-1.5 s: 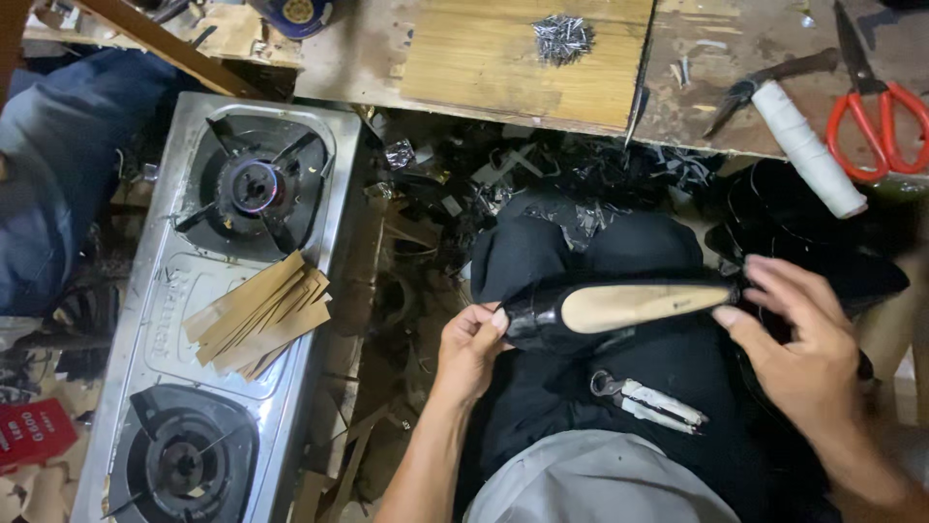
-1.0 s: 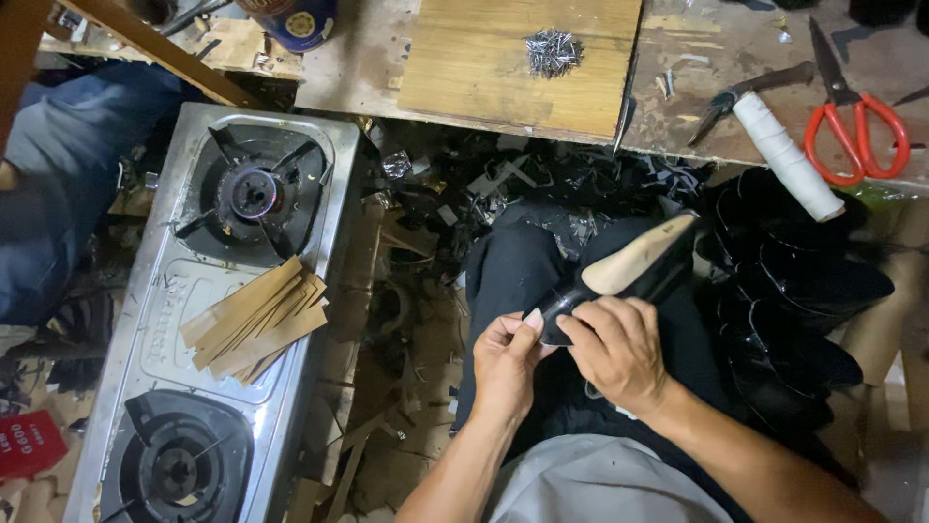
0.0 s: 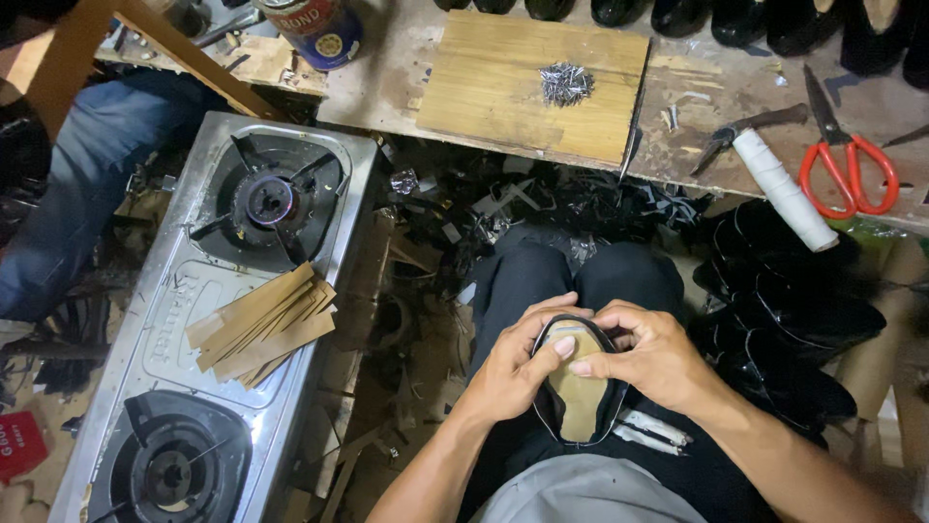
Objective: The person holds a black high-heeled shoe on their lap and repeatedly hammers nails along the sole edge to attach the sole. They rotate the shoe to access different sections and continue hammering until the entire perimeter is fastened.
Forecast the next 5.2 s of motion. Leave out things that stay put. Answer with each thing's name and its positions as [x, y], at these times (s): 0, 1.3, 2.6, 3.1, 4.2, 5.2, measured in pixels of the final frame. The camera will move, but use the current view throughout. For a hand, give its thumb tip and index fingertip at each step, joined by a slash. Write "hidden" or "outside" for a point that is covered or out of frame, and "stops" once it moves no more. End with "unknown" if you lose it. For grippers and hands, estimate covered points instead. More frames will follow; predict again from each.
black shoe on a last: [579, 381] [644, 400] [665, 409] [630, 389] [626, 386] [648, 396]
lasting pliers with white-wrapped handles: [642, 429] [707, 413] [721, 405] [711, 406] [684, 337] [699, 416]
left hand: [571, 345]/[584, 326] [645, 383]/[636, 346] [678, 387]/[674, 349] [641, 364]/[649, 331] [633, 366]/[645, 326] [648, 380]/[670, 343]
right hand: [580, 368]/[581, 339] [721, 454]/[691, 433] [711, 420]/[730, 432] [694, 406]/[694, 411] [648, 355]/[667, 293] [692, 417]/[684, 423]

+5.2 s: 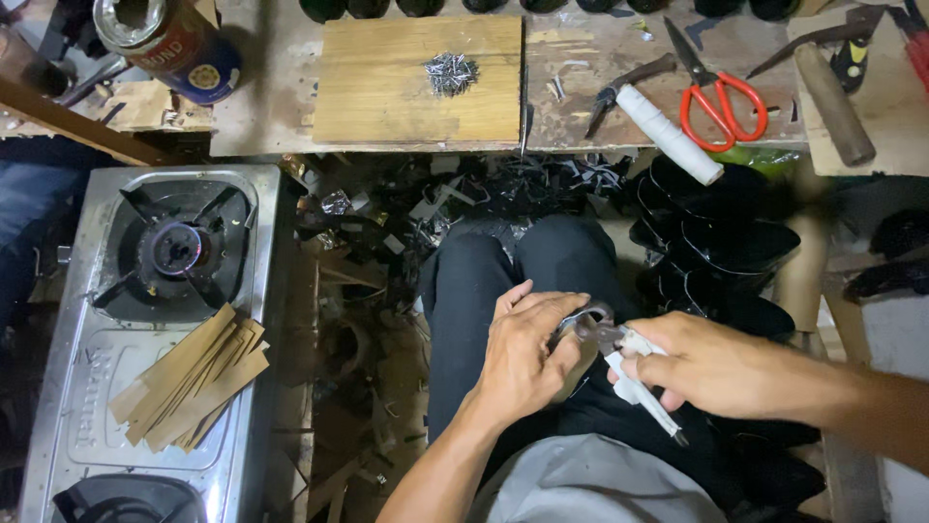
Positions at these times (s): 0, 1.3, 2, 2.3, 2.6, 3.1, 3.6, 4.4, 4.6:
black shoe on a last: [573, 356] [560, 348] [567, 357] [556, 355] [548, 353] [553, 356] [540, 346] [535, 338] [527, 338]
lasting pliers with white-wrapped handles: [627, 363] [592, 335] [608, 341] [586, 356] [579, 356] [581, 341] [552, 328] [575, 358] [620, 428]
left hand: [571, 341]/[583, 300] [543, 310]/[564, 276] [556, 314]/[571, 275] [547, 293]/[558, 286] [538, 299]/[545, 286] [535, 310]/[542, 282] [514, 318]/[521, 273] [512, 318]/[515, 275] [508, 315]/[502, 271]
right hand: [618, 366]/[617, 374] [588, 333]/[603, 349] [600, 341]/[635, 366] [582, 342]/[611, 362] [575, 344]/[595, 355] [577, 334]/[589, 356] [564, 330]/[578, 332] [590, 376]/[595, 370] [625, 436]/[631, 419]

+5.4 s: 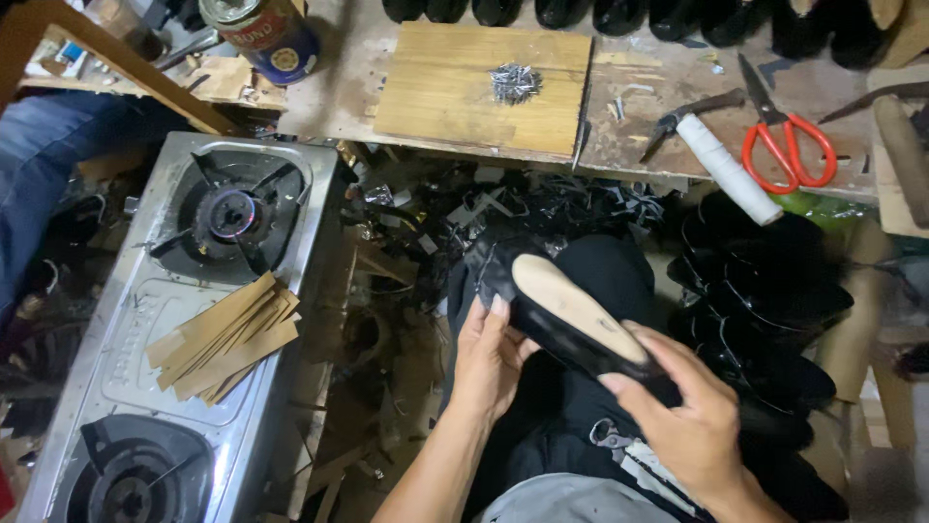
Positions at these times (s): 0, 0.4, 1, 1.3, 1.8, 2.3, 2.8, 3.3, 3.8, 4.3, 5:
black shoe on a last: [573, 320] [554, 324] [536, 335] [542, 409] [567, 418] [578, 441] [601, 423] [573, 302] [561, 307] [559, 316] [570, 313]
lasting pliers with white-wrapped handles: [636, 456] [636, 456] [636, 456] [636, 456] [636, 456] [636, 456] [636, 456] [635, 455] [732, 357] [649, 330] [649, 307]
left hand: [501, 296]/[514, 274] [495, 311]/[507, 295] [491, 326]/[500, 304] [509, 371]/[521, 351] [520, 395]/[518, 389] [523, 399]/[529, 402] [546, 373]/[617, 398] [597, 350]/[562, 316] [601, 344]/[589, 308] [599, 346]/[591, 312] [608, 346]/[598, 313]
right hand: [612, 380]/[637, 334] [591, 380]/[604, 329] [596, 414]/[595, 368] [609, 401]/[594, 372] [623, 389]/[623, 387] [634, 405]/[620, 401] [652, 387]/[630, 375] [634, 482]/[641, 428] [707, 403]/[752, 324] [639, 331]/[625, 333] [645, 331]/[658, 335]

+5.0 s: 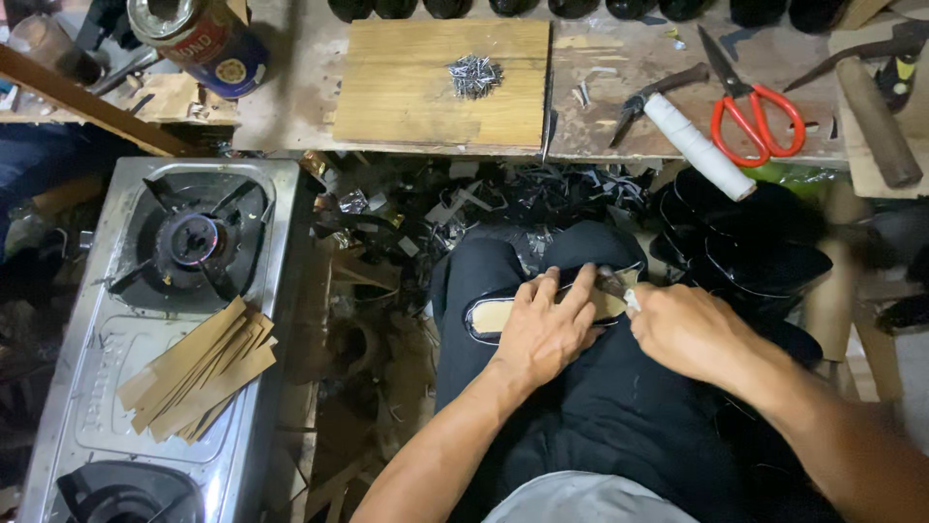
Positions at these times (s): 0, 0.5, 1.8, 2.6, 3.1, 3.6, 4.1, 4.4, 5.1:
black shoe on a last: [555, 304] [547, 298] [537, 317] [543, 290] [560, 299] [551, 281] [546, 280] stops
lasting pliers with white-wrapped handles: [630, 298] [630, 321] [654, 335] [542, 380] [560, 394] [545, 356] [550, 370] [565, 346] [554, 332]
left hand: [596, 334]/[583, 301] [587, 326]/[580, 295] [628, 312]/[605, 281] [503, 342]/[491, 312] [516, 361]/[510, 332] [498, 335]/[494, 302] [506, 323]/[505, 292] [509, 334]/[511, 300] [501, 312]/[501, 287]
right hand: [632, 315]/[645, 317] [624, 338]/[635, 341] [647, 336]/[635, 327] [545, 372]/[532, 353] [561, 392]/[557, 352] [547, 362]/[553, 355] [551, 367]/[538, 362] [569, 357]/[560, 336] [568, 345]/[576, 338]

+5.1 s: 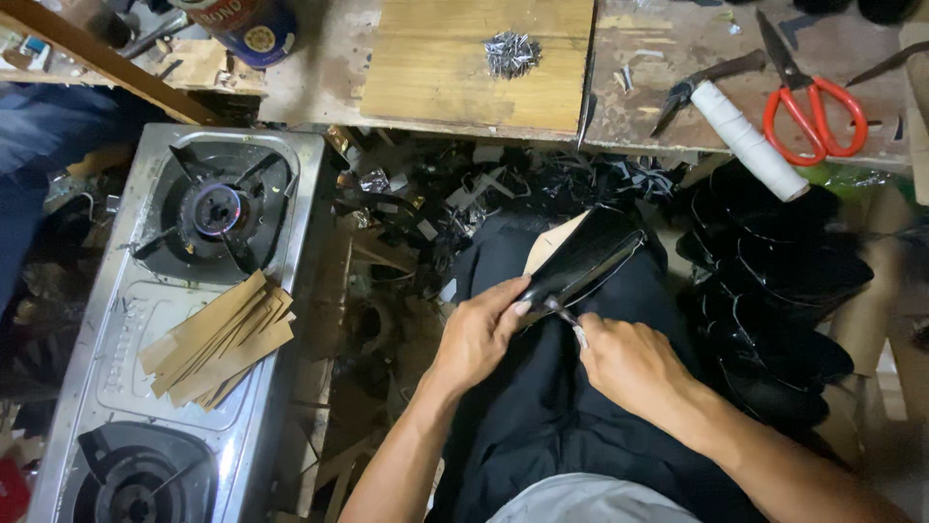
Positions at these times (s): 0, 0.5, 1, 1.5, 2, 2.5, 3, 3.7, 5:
black shoe on a last: [573, 269] [564, 271] [562, 265] [558, 259] [616, 333] [564, 319] [548, 330] [632, 358] [626, 364]
lasting pliers with white-wrapped handles: [578, 331] [582, 331] [578, 318] [569, 302] [708, 303] [670, 415] [655, 370] [679, 334] [684, 351]
left hand: [522, 306]/[524, 280] [530, 292]/[526, 264] [515, 295]/[515, 251] [513, 296]/[505, 248] [512, 347]/[526, 299] [489, 298]/[497, 291] [535, 303]/[531, 264] [646, 345]/[634, 289] [639, 317]/[639, 277]
right hand: [588, 344]/[597, 337] [588, 345]/[597, 345] [562, 320]/[569, 319] [561, 311]/[578, 314] [680, 322]/[660, 299] [624, 389]/[643, 356] [637, 362]/[625, 364] [710, 367]/[662, 313] [683, 366]/[672, 320]

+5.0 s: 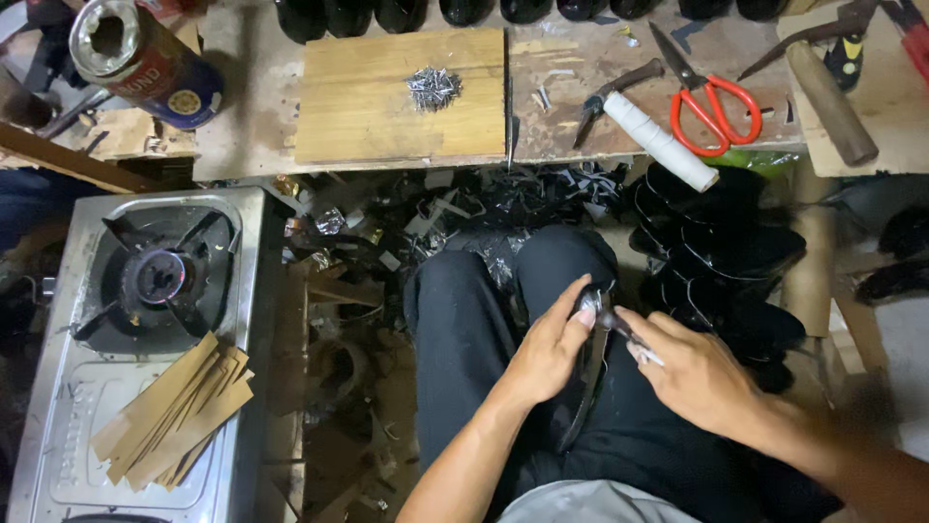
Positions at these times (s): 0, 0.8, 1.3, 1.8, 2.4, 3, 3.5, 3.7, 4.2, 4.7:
lasting pliers with white-wrapped handles: [636, 341] [612, 323] [607, 303] [588, 283] [640, 335] [620, 339] [615, 340] [633, 338] [617, 344] [616, 350]
left hand: [587, 316]/[584, 278] [566, 298]/[571, 266] [545, 311]/[552, 280] [558, 322]/[558, 285] [591, 328]/[577, 284] [574, 314]/[569, 283] [574, 315]/[573, 283] [589, 318]/[579, 286] [576, 312]/[574, 284] [582, 319]/[584, 284]
right hand: [637, 356]/[620, 314] [623, 343]/[607, 291] [591, 310]/[591, 269] [577, 295]/[571, 263] [649, 360]/[618, 315] [624, 356]/[605, 306] [617, 357]/[608, 301] [647, 356]/[620, 298] [619, 357]/[607, 297] [616, 368]/[614, 315]

